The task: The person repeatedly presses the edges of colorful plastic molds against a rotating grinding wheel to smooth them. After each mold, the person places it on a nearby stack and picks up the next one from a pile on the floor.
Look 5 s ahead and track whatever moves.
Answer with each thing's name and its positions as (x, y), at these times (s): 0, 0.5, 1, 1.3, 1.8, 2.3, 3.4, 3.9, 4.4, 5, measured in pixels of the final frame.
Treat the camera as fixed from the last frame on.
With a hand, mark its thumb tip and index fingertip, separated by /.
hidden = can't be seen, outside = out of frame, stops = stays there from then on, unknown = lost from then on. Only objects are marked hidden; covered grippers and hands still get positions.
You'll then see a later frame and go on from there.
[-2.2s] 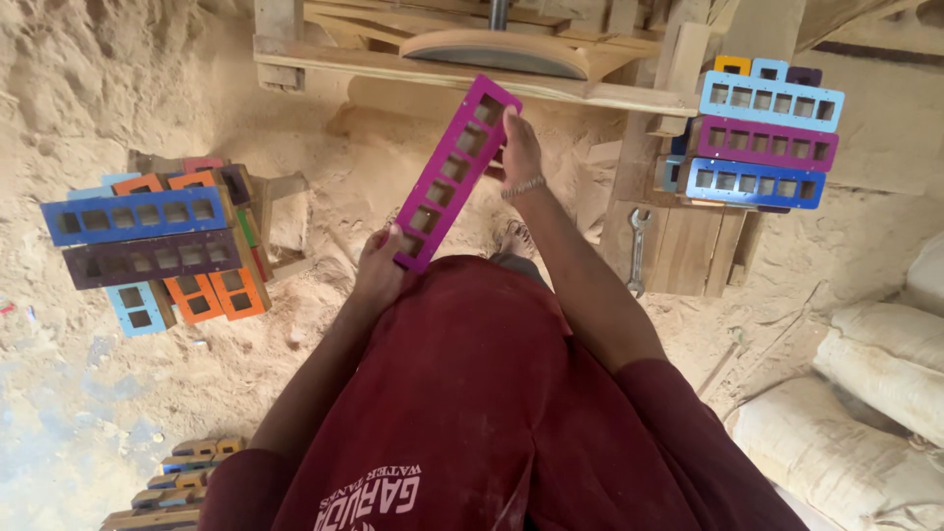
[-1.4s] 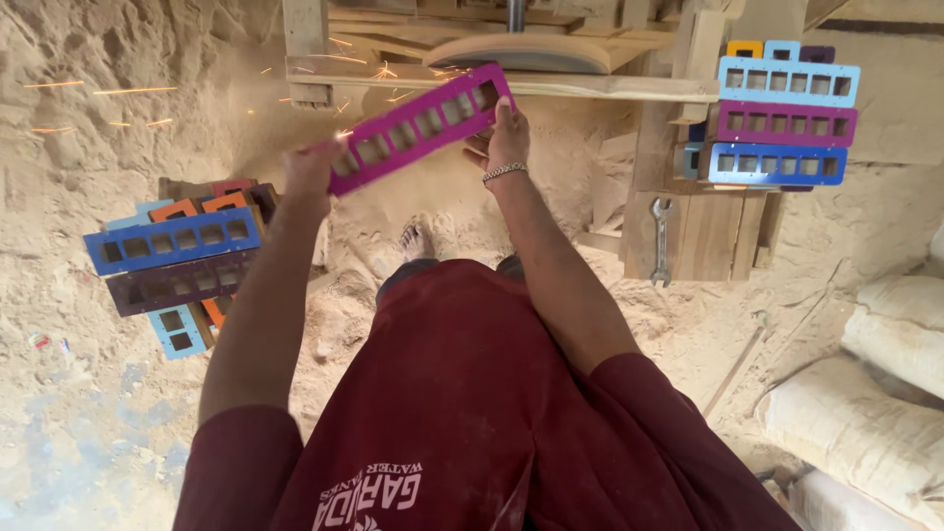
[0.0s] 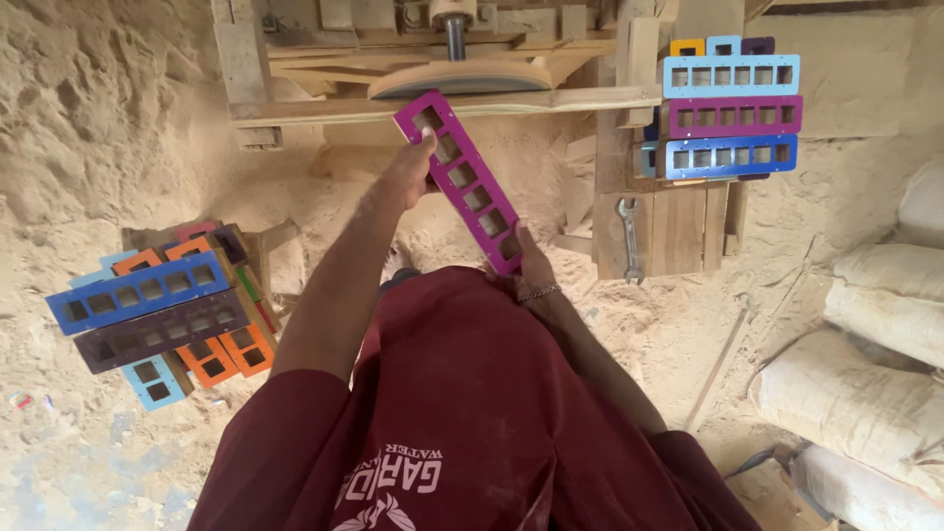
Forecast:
magenta mold with square holes: (463, 181) (453, 199) (403, 189) (411, 174) (377, 165) (420, 180) hidden (803, 129) (726, 106) (793, 91)
left hand: (432, 127)/(449, 143) (445, 185)/(447, 160) (343, 247)/(357, 249) (363, 238)/(377, 237) (310, 211)/(322, 216) (364, 217)/(339, 200) (427, 253)/(417, 249) (458, 245)/(440, 240) (441, 264)/(418, 257) (310, 287)/(277, 283)
right hand: (525, 222)/(501, 232) (486, 196)/(499, 160) (448, 119)/(447, 141) (428, 92)/(440, 112) (432, 105)/(442, 128) (505, 145)/(484, 152) (727, 195)/(731, 193) (800, 184)/(812, 177) (767, 167)/(757, 153) (584, 238)/(610, 223)

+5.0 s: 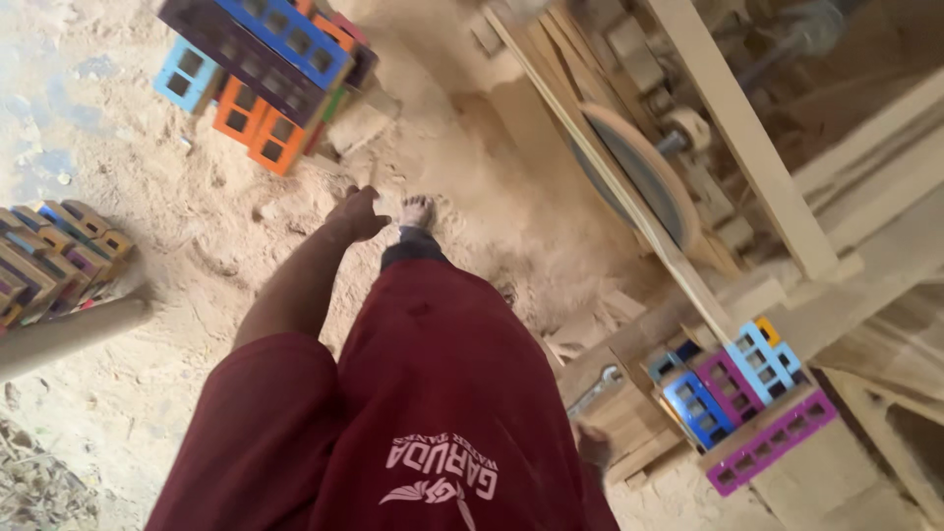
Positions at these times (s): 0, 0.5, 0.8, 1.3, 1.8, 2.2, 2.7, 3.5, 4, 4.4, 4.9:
dark purple mold with square holes: (243, 56) (280, 133) (292, 111) (480, 207) (543, 279) (601, 190) (608, 199) (732, 342) (684, 347) (611, 308) (575, 252)
left hand: (388, 219)/(373, 190) (351, 191)/(313, 166) (351, 174)/(324, 144) (520, 302)/(505, 262) (507, 241)/(511, 234) (565, 160)/(561, 164) (577, 173)/(576, 177) (701, 312)/(695, 311) (597, 307)/(596, 285) (596, 303)/(614, 272) (598, 211)/(598, 229)
right hand: (584, 413)/(611, 425) (539, 379)/(556, 377) (531, 366)/(544, 357) (517, 287)/(526, 269) (598, 362)/(597, 339) (670, 266)/(621, 263) (692, 276)/(652, 279) (799, 407)/(756, 397) (710, 404)/(754, 395) (619, 322)/(671, 303) (619, 245)/(585, 237)

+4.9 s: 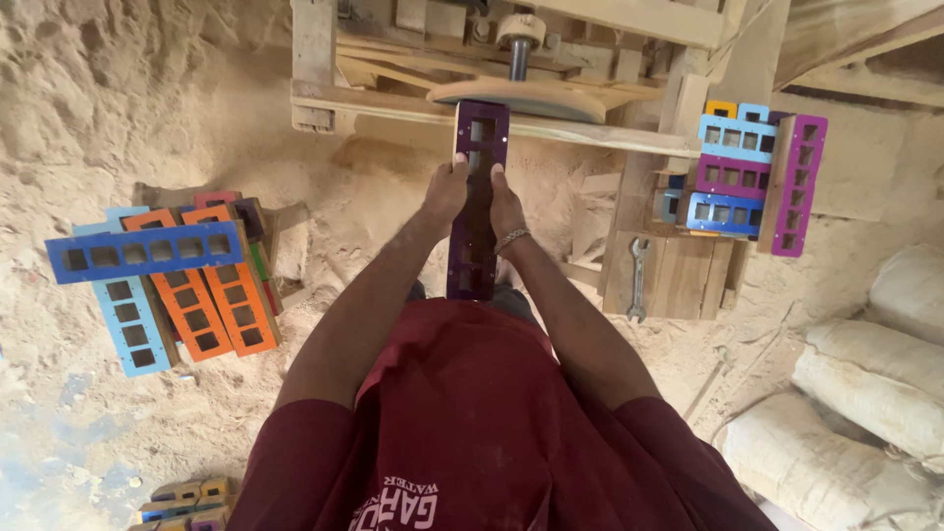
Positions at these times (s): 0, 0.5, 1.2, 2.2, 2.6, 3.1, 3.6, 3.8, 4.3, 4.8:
dark purple mold with square holes: (476, 199) (520, 203) (533, 235) (478, 137) (554, 130) (595, 133) (613, 185) (560, 199) (507, 190) (490, 192)
left hand: (463, 154)/(476, 165) (512, 159)/(514, 173) (503, 216)/(503, 201) (419, 143)/(424, 140) (501, 134)/(507, 136) (544, 138)/(543, 141) (513, 202)/(492, 202) (535, 216)/(523, 174) (494, 149)/(508, 163) (475, 151)/(487, 162)
right hand: (501, 164)/(473, 181) (546, 171)/(518, 191) (552, 218)/(560, 208) (574, 145)/(552, 173) (644, 145)/(616, 161) (684, 146)/(656, 167) (628, 186)/(653, 170) (568, 204)/(600, 166) (529, 155)/(503, 171) (511, 150)/(494, 181)

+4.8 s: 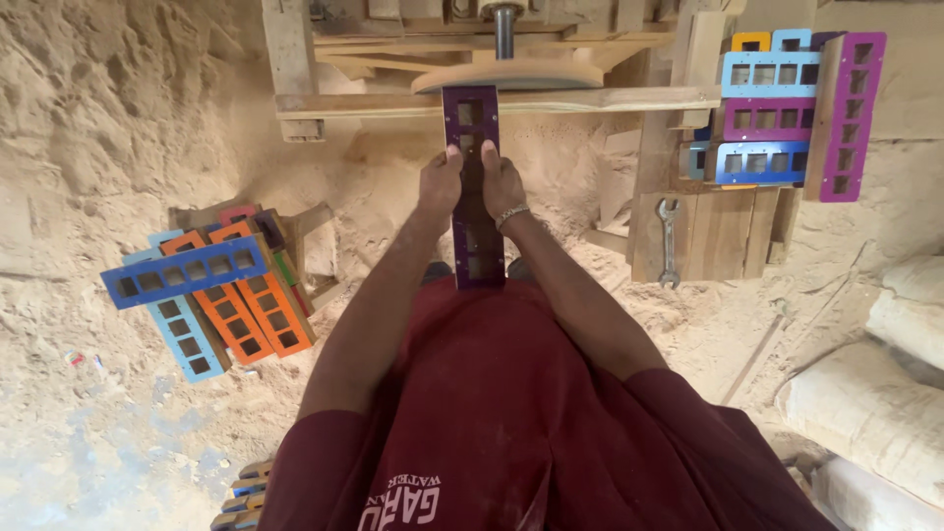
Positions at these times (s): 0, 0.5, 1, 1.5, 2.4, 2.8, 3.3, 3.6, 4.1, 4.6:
dark purple mold with square holes: (475, 186) (553, 184) (577, 207) (562, 146) (529, 180) (517, 204) (469, 190) (466, 176) (429, 155) (512, 217)
left hand: (453, 146)/(469, 155) (539, 147)/(543, 159) (548, 182)/(556, 170) (506, 137)/(511, 128) (501, 126)/(515, 143) (509, 190)/(512, 159) (409, 240)/(418, 240) (425, 240)/(438, 239) (360, 172)/(346, 176) (438, 211)/(419, 178)
right hand: (488, 142)/(481, 173) (577, 146)/(553, 166) (578, 176)/(586, 176) (655, 157)/(623, 167) (580, 242)/(540, 254) (548, 197)/(559, 155) (523, 130)/(512, 140) (501, 98)/(514, 125) (507, 118)/(503, 130) (586, 207)/(578, 206)

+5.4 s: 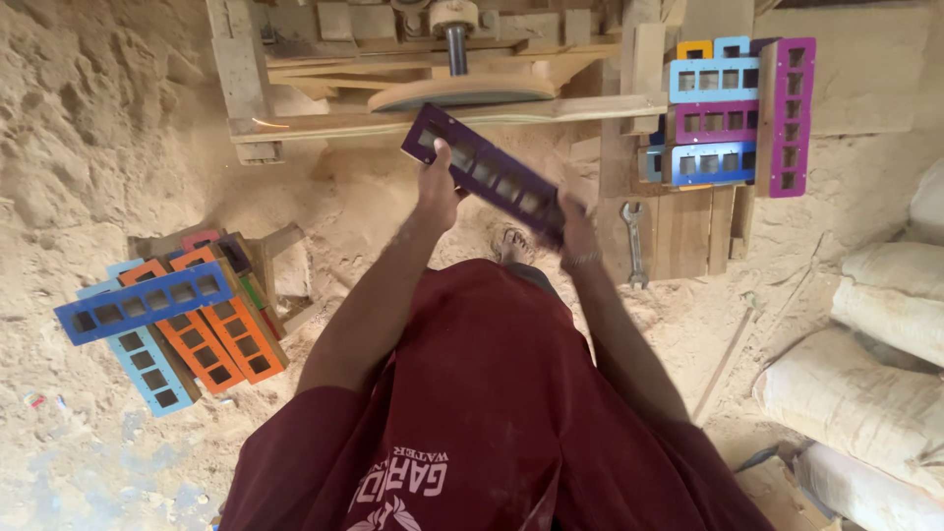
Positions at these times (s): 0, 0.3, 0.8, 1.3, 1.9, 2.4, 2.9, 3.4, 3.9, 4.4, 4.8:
dark purple mold with square holes: (488, 174) (483, 184) (459, 204) (407, 196) (406, 188) (432, 178) (504, 203) (449, 168) (435, 105) (507, 111) (569, 103)
left hand: (442, 136)/(451, 138) (455, 131)/(463, 138) (463, 193)/(450, 156) (357, 262)/(367, 265) (353, 241)/(354, 248) (371, 216)/(347, 188) (429, 246)/(379, 213) (389, 194)/(387, 185) (372, 107)/(377, 110) (450, 117)/(449, 116) (518, 105)/(520, 116)
right hand: (567, 189)/(556, 195) (542, 235)/(516, 241) (489, 186)/(491, 166) (442, 119)/(427, 147) (450, 112)/(440, 149) (516, 146)/(490, 149) (651, 204)/(615, 171) (563, 165)/(532, 152) (537, 102)/(519, 109) (609, 110)/(588, 111) (671, 100)/(651, 100)

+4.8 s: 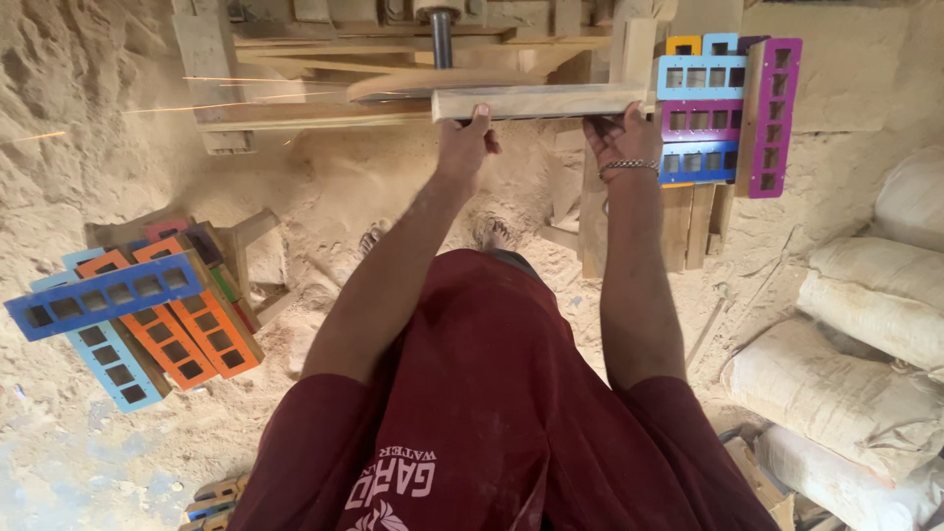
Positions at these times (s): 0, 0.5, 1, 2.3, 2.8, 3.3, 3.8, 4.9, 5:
dark purple mold with square holes: (538, 103) (608, 97) (710, 197) (666, 124) stops
blue mold with square holes: (105, 295) (105, 295) (105, 295) (105, 295) (64, 286) (59, 277) (268, 204) (301, 144) (322, 150)
left hand: (486, 106)/(489, 117) (555, 100)/(557, 108) (587, 215)/(591, 214) (278, 309)/(280, 306) (177, 266)/(118, 281) (208, 261)/(149, 256) (383, 274)/(331, 240) (273, 146)/(278, 149) (296, 152)/(301, 155)
right hand: (639, 100)/(621, 100) (726, 97)/(681, 94) (750, 233)/(724, 218) (571, 254)/(586, 248) (480, 300)/(480, 285) (451, 279)/(451, 267) (387, 244)/(380, 221) (411, 128)/(400, 160) (427, 128)/(415, 163)

